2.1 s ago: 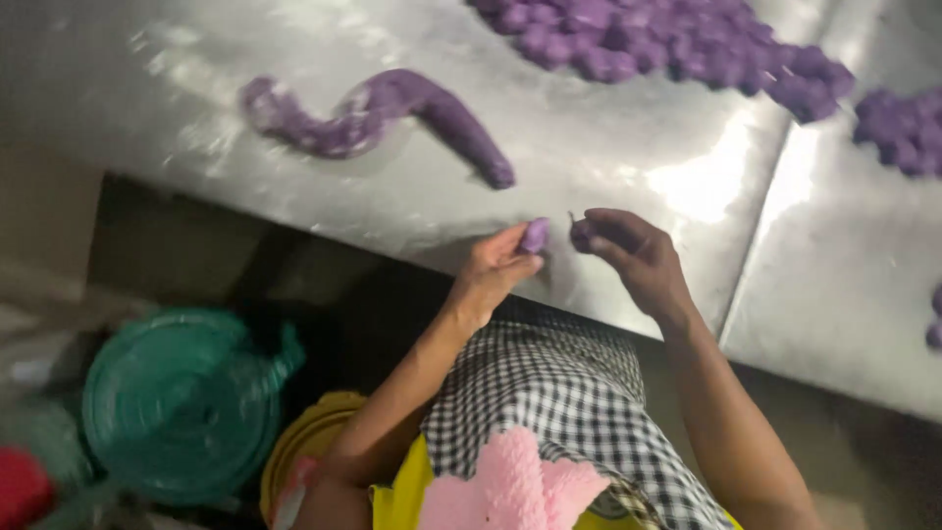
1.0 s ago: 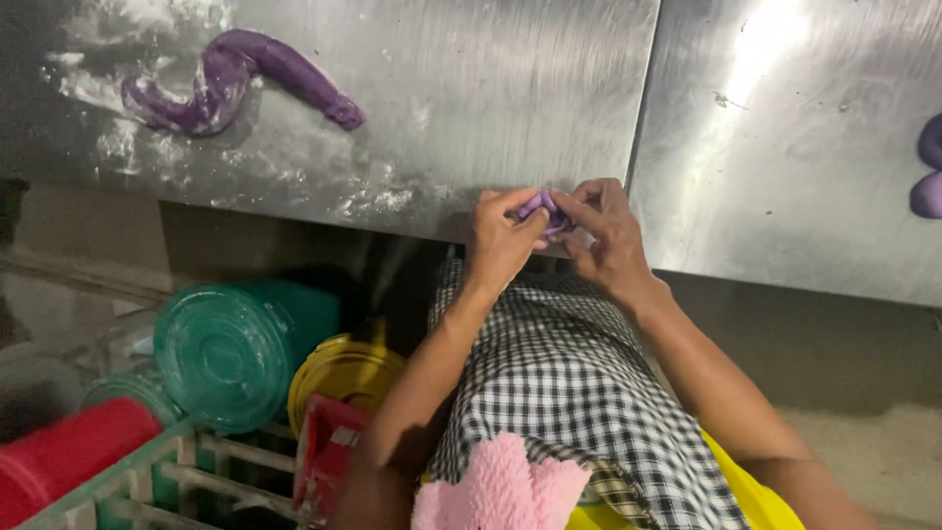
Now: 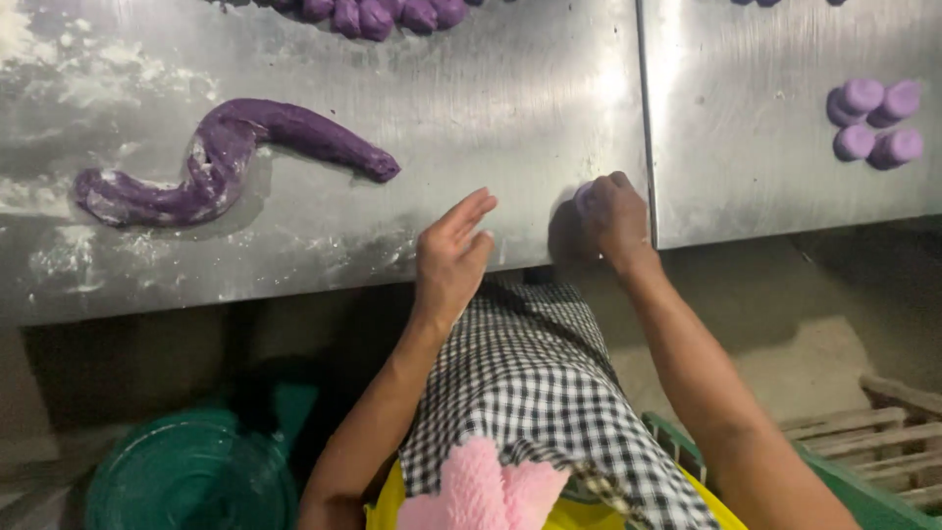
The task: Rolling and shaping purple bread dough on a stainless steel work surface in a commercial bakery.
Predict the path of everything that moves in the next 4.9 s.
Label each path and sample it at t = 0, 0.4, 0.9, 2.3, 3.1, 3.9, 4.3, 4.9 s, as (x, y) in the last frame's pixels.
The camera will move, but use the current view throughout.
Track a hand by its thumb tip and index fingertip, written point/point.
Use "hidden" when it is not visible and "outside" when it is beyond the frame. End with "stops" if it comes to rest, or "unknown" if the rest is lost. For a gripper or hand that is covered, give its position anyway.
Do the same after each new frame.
light purple dough piece: (584, 197) (597, 209) (611, 223) hidden hidden (874, 139) stops
light purple dough piece: hidden hidden hidden (619, 165) (345, 325) (570, 208) (603, 209) (584, 223)
dark purple filling lump: hidden hidden hidden hidden (392, 171) (599, 213) (631, 202) hidden
left hand: (491, 236)/(491, 192) (430, 272)/(431, 242) (487, 228)/(485, 207) (623, 170)/(611, 163) (329, 333)/(317, 317) (605, 238)/(582, 188) (626, 213)/(616, 191) (597, 223)/(588, 206)
right hand: (600, 200)/(601, 191) (568, 141)/(610, 107) (646, 213)/(661, 201) (658, 157)/(652, 114) (379, 179)/(384, 156) (603, 225)/(598, 210) (657, 207)/(640, 198) (624, 214)/(611, 204)

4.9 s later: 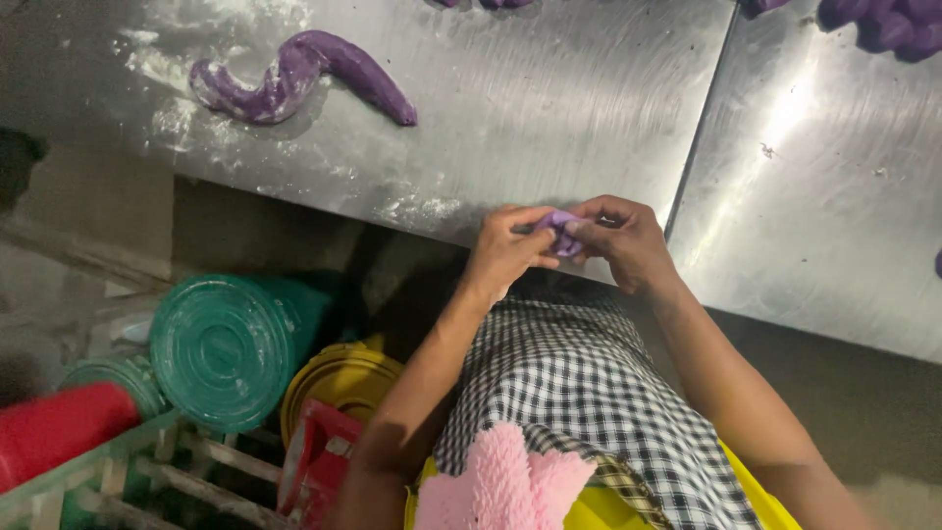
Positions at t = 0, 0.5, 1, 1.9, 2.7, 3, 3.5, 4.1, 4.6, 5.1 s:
light purple dough piece: (561, 233) (569, 224) (566, 201) (595, 216) (673, 263) outside (941, 210) stops
light purple dough piece: hidden hidden hidden hidden hidden hidden hidden (747, 129) (342, 206) (290, 225)
left hand: (549, 231)/(552, 213) (568, 231)/(564, 208) (553, 202)/(557, 203) (408, 194)/(424, 170) (501, 190)/(507, 175) (631, 181)/(638, 167) (604, 175)/(602, 164) (600, 192)/(593, 156) (341, 210)/(346, 199) (281, 216)/(294, 217)
right hand: (574, 230)/(568, 216) (580, 244)/(580, 207) (564, 213)/(568, 198) (588, 192)/(589, 193) (681, 256)/(703, 240) outside outside (786, 110)/(823, 78) (411, 131)/(422, 108) (388, 122)/(388, 104)

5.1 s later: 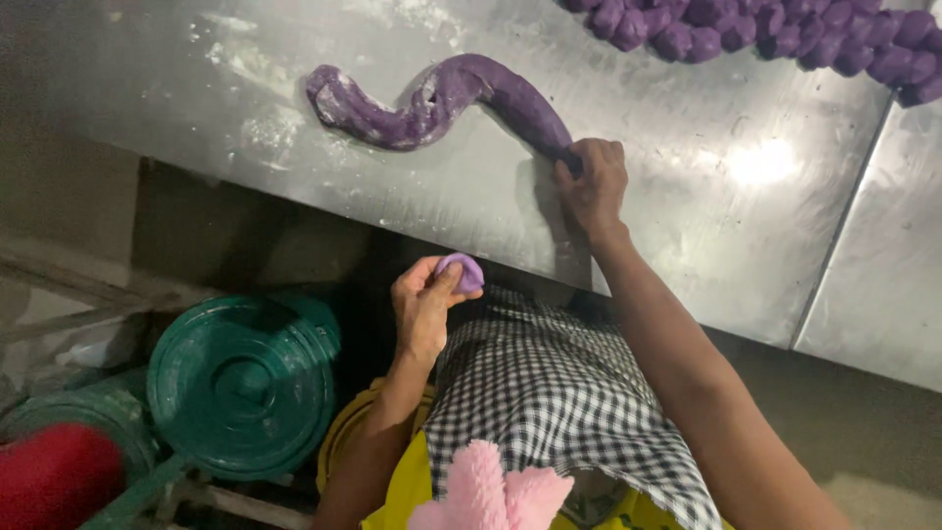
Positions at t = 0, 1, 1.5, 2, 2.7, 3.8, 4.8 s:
light purple dough piece: (461, 272) (708, 278) (694, 280) (705, 258) hidden outside outside
dark purple filling lump: (571, 162) (775, 299) hidden hidden hidden hidden hidden
left hand: (456, 264)/(462, 263) (757, 298)/(753, 275) (751, 310)/(764, 282) (718, 290)/(758, 241) (566, 263)/(577, 235) (833, 252)/(829, 233) (804, 252)/(794, 233)
right hand: (565, 164)/(579, 148) (803, 319)/(782, 296) (764, 301)/(779, 282) (740, 277)/(747, 254) (718, 204)/(783, 187) outside (845, 267)/(879, 242)

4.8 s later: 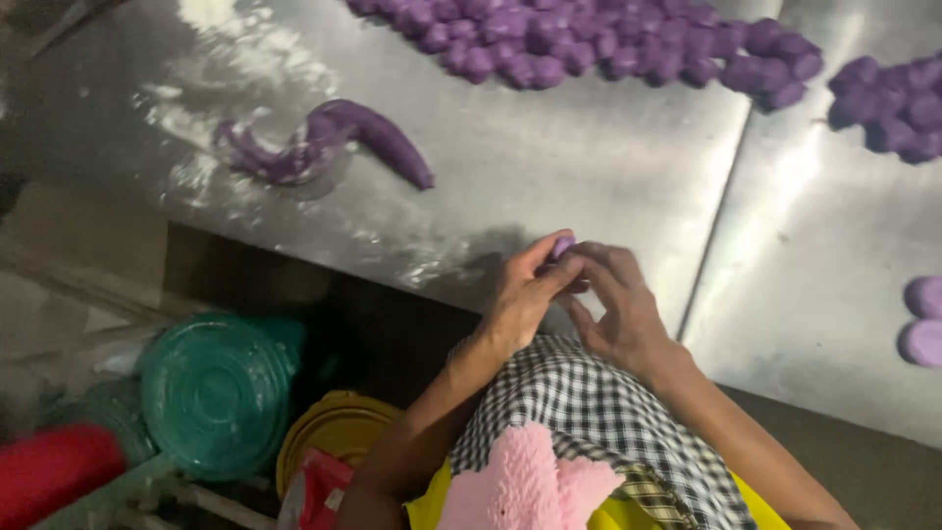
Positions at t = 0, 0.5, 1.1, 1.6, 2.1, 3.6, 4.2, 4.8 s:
light purple dough piece: (561, 247) (354, 289) (401, 240) (569, 317) (562, 312) hidden (627, 369) outside
dark purple filling lump: hidden (399, 179) (425, 240) (561, 328) (576, 328) hidden hidden hidden
left hand: (568, 263)/(579, 244) (316, 292)/(320, 275) (355, 257)/(371, 245) (559, 344)/(571, 303) (568, 321)/(566, 305) (400, 279)/(416, 251) (512, 263)/(524, 245) (680, 274)/(685, 265)
right hand: (579, 276)/(585, 251) (384, 194)/(398, 166) (425, 246)/(433, 236) (570, 329)/(585, 307) (594, 344)/(587, 323) (566, 229)/(621, 214) (655, 326)/(639, 349) outside

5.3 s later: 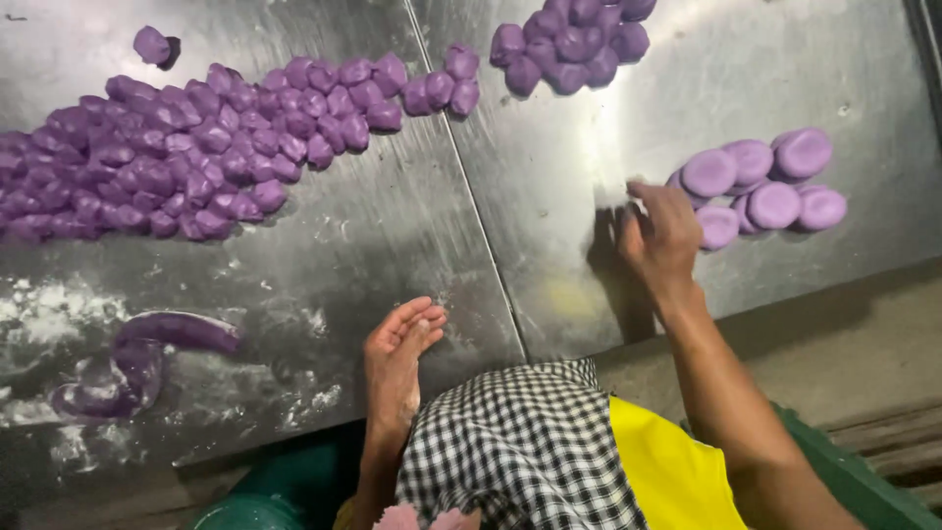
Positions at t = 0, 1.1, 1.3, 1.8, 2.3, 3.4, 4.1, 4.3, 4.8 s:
light purple dough piece: hidden (223, 468) (207, 501) (216, 471) (353, 419) (346, 420) (369, 375) (374, 372) (385, 364)
dark purple filling lump: hidden hidden (186, 367) (208, 388) (329, 460) hidden hidden hidden hidden
left hand: (421, 322)/(425, 302) (198, 493)/(196, 464) (179, 525)/(178, 506) (179, 488)/(189, 483) (334, 480)/(327, 443) (331, 460)/(319, 448) (226, 468)/(219, 430) (247, 462)/(247, 427) (272, 428)/(273, 398)
right hand: (636, 211)/(631, 186) (218, 388)/(215, 362) (184, 382)/(175, 358) (210, 392)/(209, 379) (336, 454)/(338, 439) (341, 449)/(325, 439) (362, 374)/(371, 356) (333, 331)/(358, 296) (381, 355)/(387, 330)

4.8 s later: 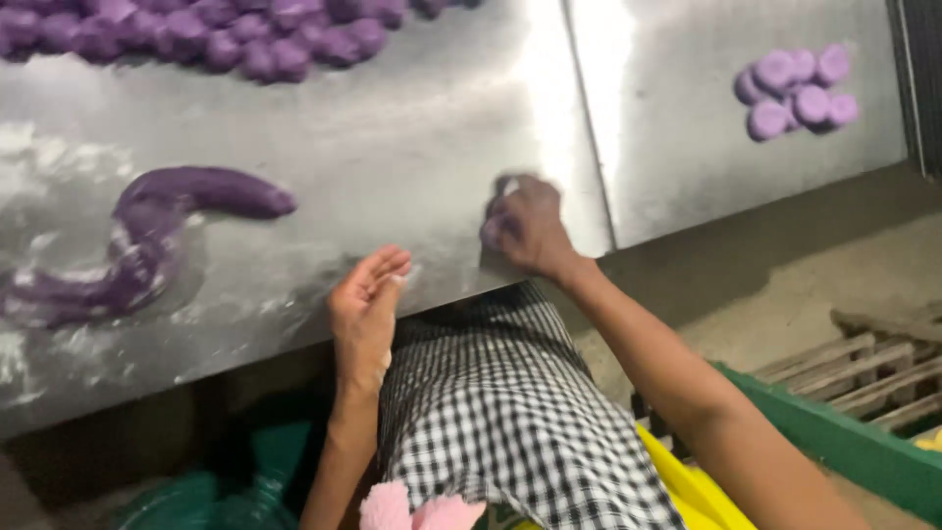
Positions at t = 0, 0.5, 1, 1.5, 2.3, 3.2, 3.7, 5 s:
light purple dough piece: (497, 228) outside (790, 103) stops
light purple dough piece: hidden hidden outside outside (249, 415) (451, 271) (543, 250) (488, 248)
dark purple filling lump: hidden hidden hidden hidden (275, 227) (461, 273) (548, 248) hidden
left hand: (403, 279)/(398, 248) (582, 191)/(578, 171) (550, 181)/(539, 166) (571, 172)/(562, 163) (244, 428)/(238, 395) (473, 300)/(455, 261) (537, 256)/(524, 240) (364, 316)/(357, 266)
right hand: (506, 209)/(517, 178) outside outside outside (263, 247)/(267, 210) (480, 272)/(474, 258) (572, 276)/(546, 240) (490, 239)/(496, 241)

